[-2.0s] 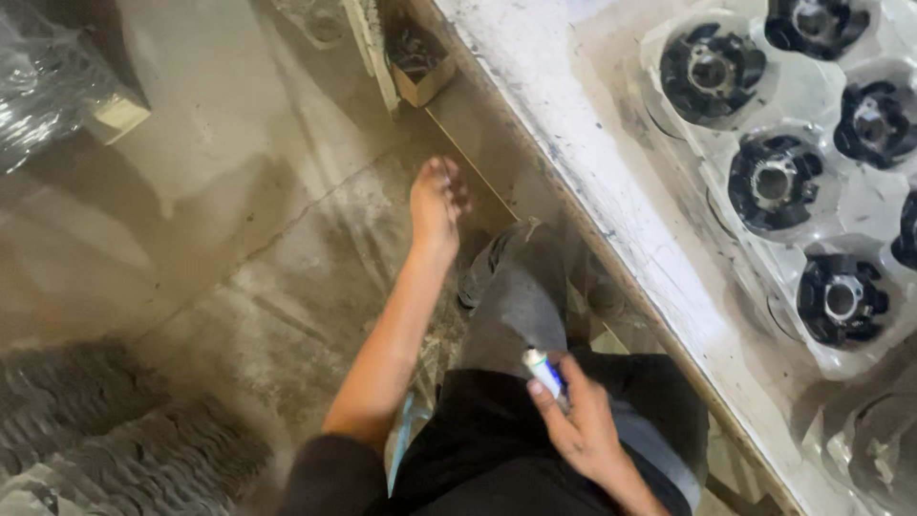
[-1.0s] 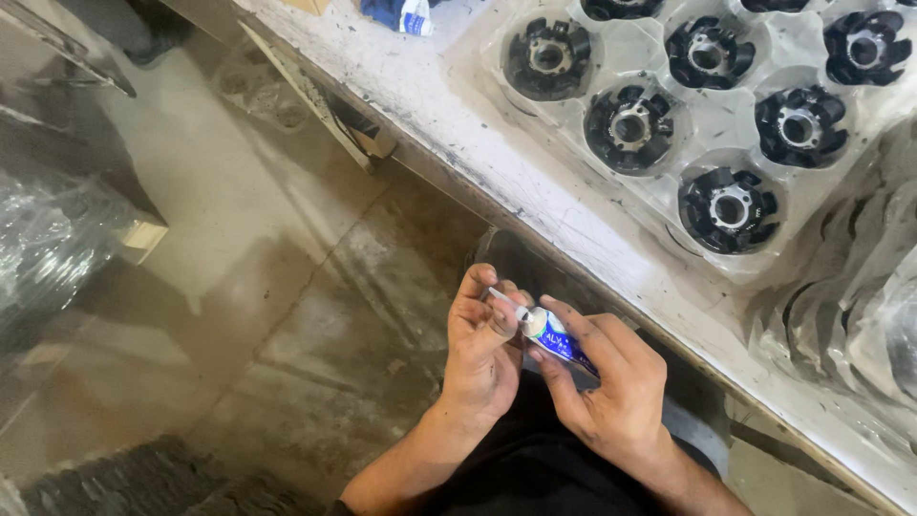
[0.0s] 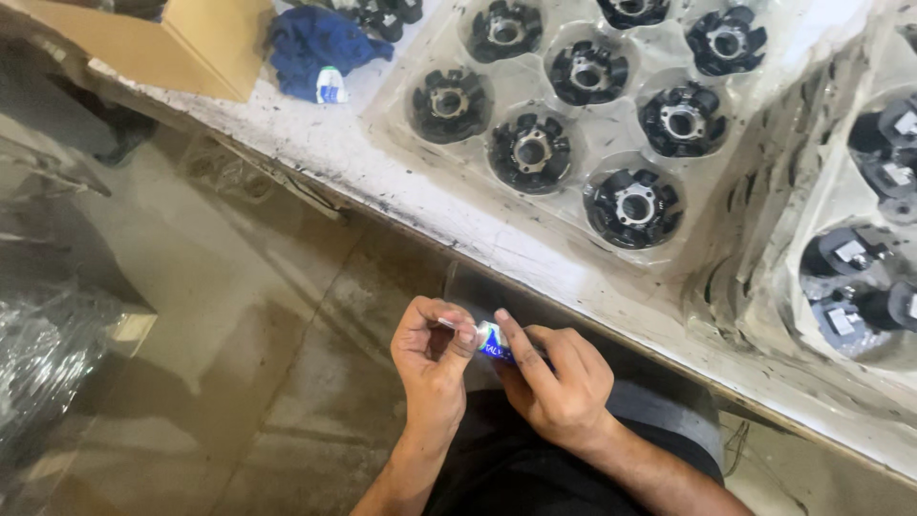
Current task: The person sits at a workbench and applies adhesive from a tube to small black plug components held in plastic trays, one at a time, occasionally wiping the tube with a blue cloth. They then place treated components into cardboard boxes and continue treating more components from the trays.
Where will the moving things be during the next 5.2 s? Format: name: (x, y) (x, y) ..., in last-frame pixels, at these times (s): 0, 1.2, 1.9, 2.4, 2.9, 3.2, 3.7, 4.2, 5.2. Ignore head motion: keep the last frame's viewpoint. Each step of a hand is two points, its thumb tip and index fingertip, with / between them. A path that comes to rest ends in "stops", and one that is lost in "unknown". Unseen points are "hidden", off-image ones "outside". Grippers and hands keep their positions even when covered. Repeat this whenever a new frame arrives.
blue and white adhesive tube with clear nozzle: (494, 341) (456, 249) (402, 185) (358, 134) stops
squeezed adhesive tube with grey nozzle: (331, 86) (331, 86) (271, 149) (378, 102) (348, 88) (333, 108) (335, 144) (362, 171) (410, 221)
blue cloth: (315, 49) (315, 49) (315, 49) (315, 49) (308, 48) (300, 64) (303, 92) (302, 141) (377, 188)
left hand: (476, 324)/(458, 323) (347, 121)/(325, 91) (246, 143)/(274, 146) (281, 82)/(271, 53) (298, 44)/(299, 13) (288, 70)/(268, 37) (319, 121)/(313, 100) (328, 166)/(318, 153) (373, 191)/(369, 180)
right hand: (497, 349)/(501, 313) (454, 277)/(449, 234) (293, 120)/(292, 57) (346, 101)/(363, 96) (320, 92)/(347, 73) (314, 122)/(330, 93) (322, 159)/(333, 128) (382, 164)/(383, 169) (410, 237)/(416, 251)

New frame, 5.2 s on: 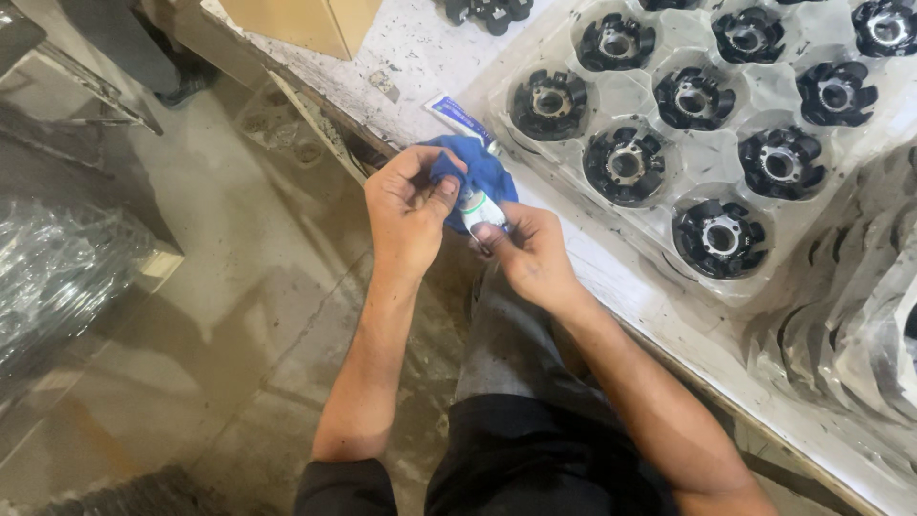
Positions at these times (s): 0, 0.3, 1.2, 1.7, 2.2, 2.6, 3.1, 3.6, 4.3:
squeezed adhesive tube with grey nozzle: (480, 212) (486, 227) (486, 240) (507, 254) (509, 254) (508, 254) (522, 262) (524, 265) (540, 268)
blue cloth: (473, 172) (482, 180) (476, 186) (491, 200) (497, 207) (498, 205) (512, 222) (521, 213) (527, 240)
left hand: (456, 175)/(457, 163) (462, 184)/(463, 173) (458, 198)/(458, 185) (481, 216)/(479, 201) (475, 220)/(474, 207) (461, 219)/(459, 207) (472, 224)/(469, 209) (485, 232)/(478, 213) (508, 255)/(495, 247)
right hand: (478, 227)/(479, 242) (494, 224)/(490, 248) (498, 249)/(489, 260) (512, 274)/(488, 279) (516, 275)/(504, 270) (516, 301)/(529, 250) (546, 290)/(533, 279) (561, 284)/(545, 279) (557, 279)/(550, 261)

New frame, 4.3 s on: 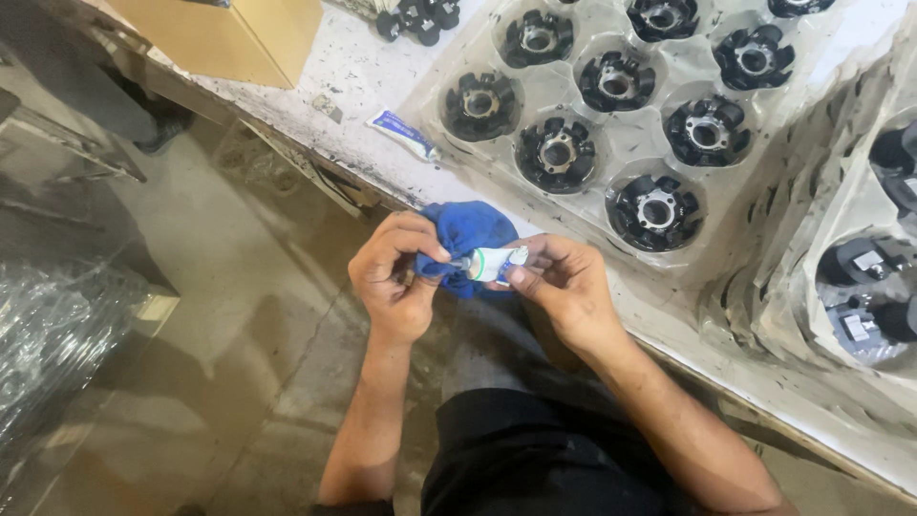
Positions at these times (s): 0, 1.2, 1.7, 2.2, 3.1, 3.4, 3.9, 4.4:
squeezed adhesive tube with grey nozzle: (494, 264) (589, 288) (592, 311) (601, 318) (616, 320) (635, 321) (633, 368) (638, 392)
blue cloth: (466, 238) (337, 95) stops
black round plug component: (480, 106) (480, 106) (480, 106) (480, 106) (476, 101) (495, 143) (525, 315) (547, 324)
left hand: (453, 255)/(439, 249) (350, 202)/(350, 166) outside outside (504, 122)/(474, 100) (502, 173)/(489, 153) (468, 335)/(519, 275) (514, 356)/(559, 308)
right hand: (511, 272)/(504, 255) (613, 284)/(600, 274) (616, 308)/(602, 297) (623, 317)/(611, 304) (642, 324)/(641, 301) (651, 330)/(663, 301) (651, 372)/(679, 387) (646, 413)/(674, 422)

